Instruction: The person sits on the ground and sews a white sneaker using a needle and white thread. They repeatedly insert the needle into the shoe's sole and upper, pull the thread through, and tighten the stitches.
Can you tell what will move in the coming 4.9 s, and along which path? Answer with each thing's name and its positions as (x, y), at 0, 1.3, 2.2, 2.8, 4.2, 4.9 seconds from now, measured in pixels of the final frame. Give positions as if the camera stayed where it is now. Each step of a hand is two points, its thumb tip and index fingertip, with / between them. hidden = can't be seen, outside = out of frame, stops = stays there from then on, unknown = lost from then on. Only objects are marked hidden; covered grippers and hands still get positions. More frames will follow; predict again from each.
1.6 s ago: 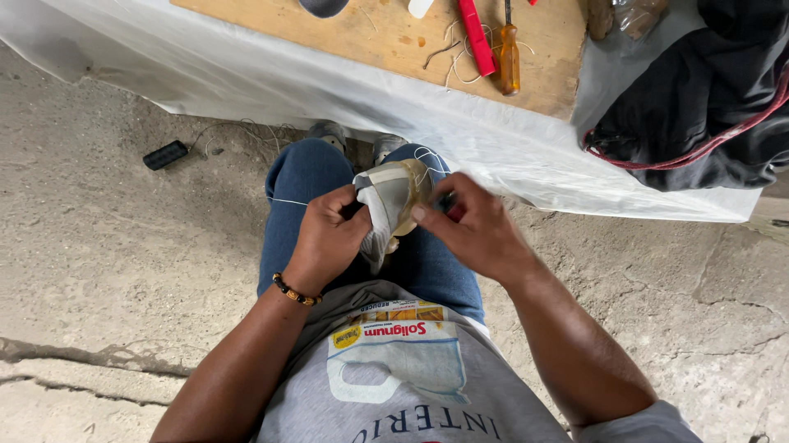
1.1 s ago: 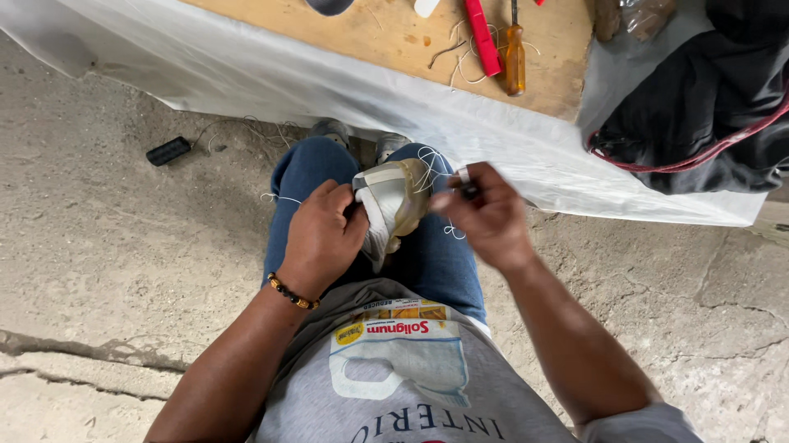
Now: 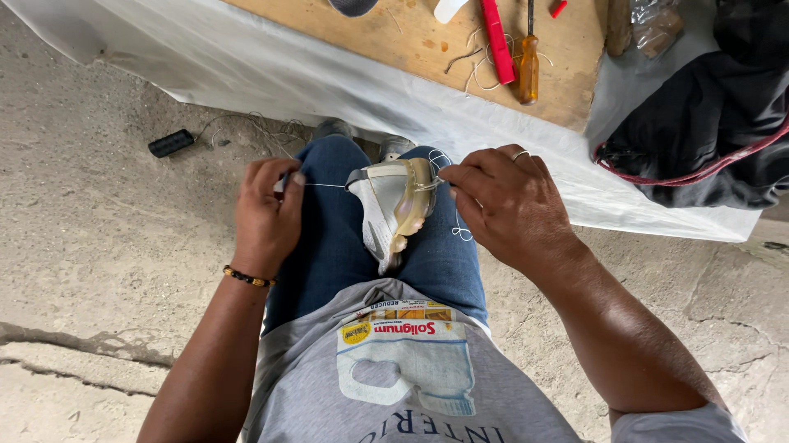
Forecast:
sewing awl with red and black handle: hidden (483, 231) (535, 329) (463, 195) (496, 203) (461, 195)
white thread: (438, 178) (443, 190) (441, 199) (430, 161) (419, 171) (432, 183)
left hand: (297, 174)/(297, 164) (371, 191)/(377, 169) (443, 154)/(447, 152) (431, 150)/(444, 127) (434, 179)/(452, 164) (347, 196)/(338, 182)
right hand: (453, 188)/(445, 174) (479, 221)/(456, 215) (496, 359)/(507, 348) (439, 202)/(440, 168) (479, 205)/(475, 177) (436, 194)/(441, 186)

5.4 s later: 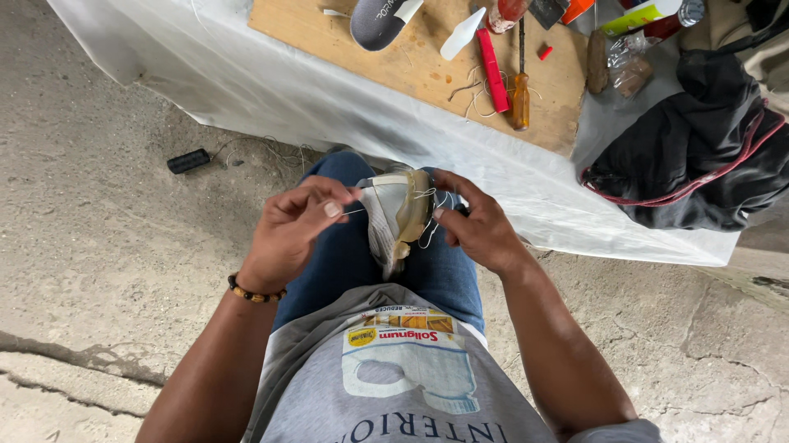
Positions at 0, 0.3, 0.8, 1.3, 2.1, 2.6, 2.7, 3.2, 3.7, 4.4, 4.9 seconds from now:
white sneaker with tan sole: (396, 218) (396, 218) (396, 218) (396, 218) (394, 214) (395, 217) (397, 218) (396, 217) (381, 254) (389, 263) (404, 251)
sewing awl with red and black handle: (459, 208) (463, 209) (446, 206) (478, 233) (460, 215) (451, 206) (468, 205) (460, 213) (459, 222) (470, 226) (497, 227)
white thread: (435, 207) (428, 204) (421, 199) (441, 205) (431, 196) (439, 193) (441, 192) (437, 189) (443, 180) (441, 198) (456, 179)
left hand: (341, 205)/(320, 233) (350, 202)/(346, 207) (356, 208)/(353, 206) (365, 207)/(359, 204) (358, 200)/(331, 219) (339, 197)/(325, 217) (350, 196)/(337, 206) (406, 222)/(400, 222) (417, 199)/(415, 207) (420, 223)/(419, 224) (428, 208)/(437, 215)
right hand: (437, 211)/(434, 175) (437, 209)/(437, 209) (427, 193)/(426, 187) (480, 193)/(465, 224) (417, 205)/(440, 196) (420, 202)/(442, 199) (429, 208)/(446, 200) (434, 207)/(440, 180) (434, 199)/(432, 177) (444, 215)/(444, 194) (484, 221)/(467, 194)

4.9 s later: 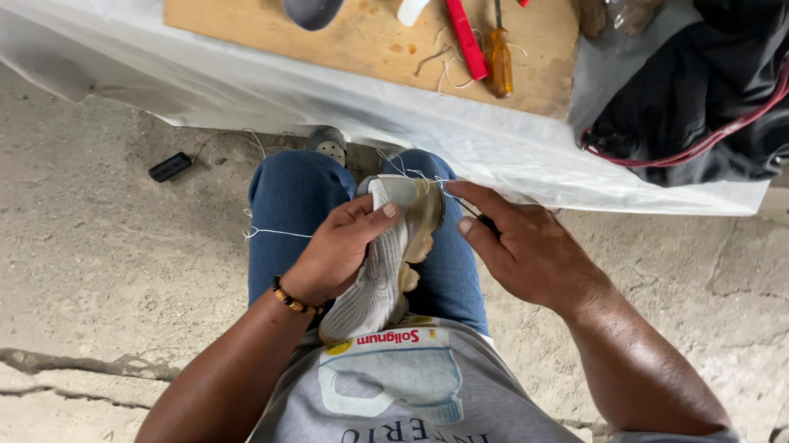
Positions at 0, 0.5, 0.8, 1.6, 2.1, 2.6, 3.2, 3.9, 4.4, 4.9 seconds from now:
sewing awl with red and black handle: (483, 220) (477, 214) (473, 213) (450, 201) (458, 208) (467, 206) (479, 208) (476, 205) (473, 206) (462, 202)
left hand: (405, 207)/(417, 211) (406, 212)/(417, 205) (404, 214)/(413, 205) (407, 208)/(412, 210) (413, 214)/(405, 225) (412, 213)/(410, 218) (405, 210)/(414, 206) stops
right hand: (467, 216)/(448, 184) (469, 216)/(453, 197) (467, 217)/(451, 199) (463, 213)/(446, 195) (466, 214)/(449, 206) (478, 206)/(449, 201) (472, 213)/(447, 194) (464, 212)/(444, 196) (462, 207)/(446, 201) (458, 207)/(450, 205)

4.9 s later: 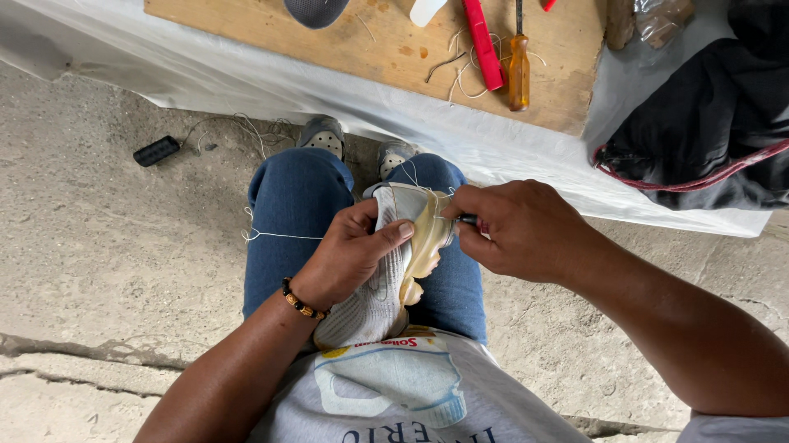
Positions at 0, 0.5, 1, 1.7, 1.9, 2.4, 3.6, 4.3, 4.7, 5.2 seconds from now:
sewing awl with red and black handle: (469, 220) (460, 218) (457, 214) (453, 212) (457, 211) (455, 213) (458, 219) (464, 214) (496, 217) (528, 217)
white thread: (423, 186) (423, 186) (423, 186) (423, 186) (423, 186) (423, 186) (283, 227) (296, 223) (459, 211) (461, 208)
left hand: (411, 226)/(417, 215) (418, 228)/(421, 217) (414, 226)/(416, 219) (409, 225)/(414, 220) (414, 224)/(414, 226) (418, 227)/(417, 231) (371, 221)/(390, 208) (388, 224)/(406, 199) (390, 222)/(401, 196) (409, 228)/(406, 204)
right hand: (463, 225)/(455, 222) (452, 222)/(455, 219) (449, 218)/(454, 215) (447, 217)/(451, 216) (447, 215)/(453, 214) (451, 226)/(448, 209) (461, 225)/(467, 217) (439, 220)/(470, 210) (439, 223)/(503, 218) (543, 201)/(527, 205)

